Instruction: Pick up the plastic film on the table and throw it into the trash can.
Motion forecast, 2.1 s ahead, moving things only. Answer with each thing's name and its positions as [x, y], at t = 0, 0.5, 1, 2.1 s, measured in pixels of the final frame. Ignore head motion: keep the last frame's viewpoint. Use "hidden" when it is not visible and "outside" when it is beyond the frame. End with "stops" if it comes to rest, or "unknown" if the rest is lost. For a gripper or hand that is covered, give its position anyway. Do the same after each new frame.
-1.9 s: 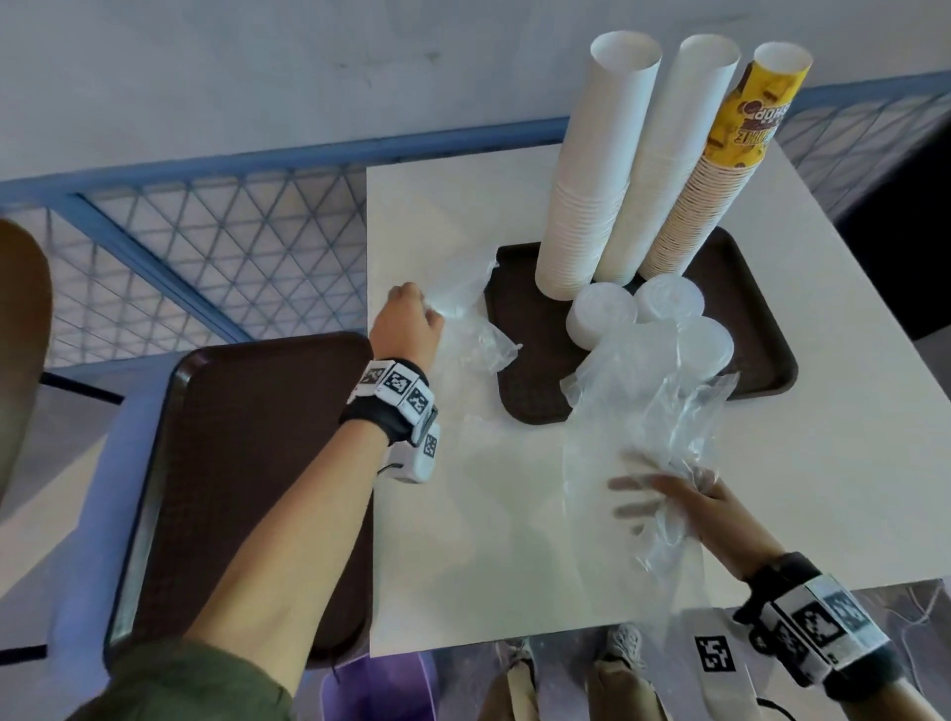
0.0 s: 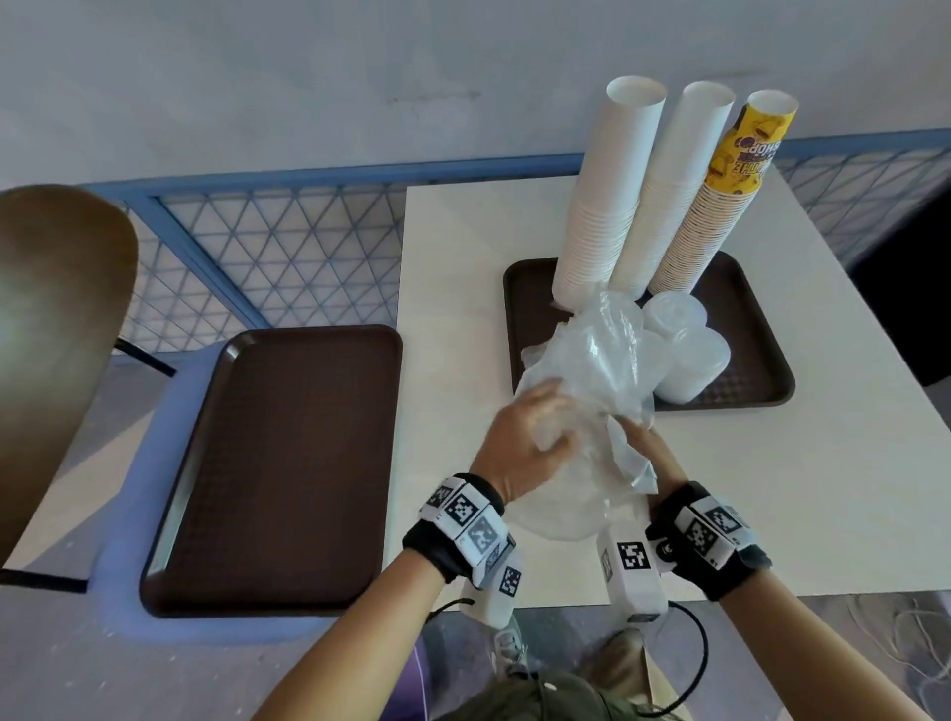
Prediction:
large clear plastic film: [591, 409] [573, 422] [553, 436] outside

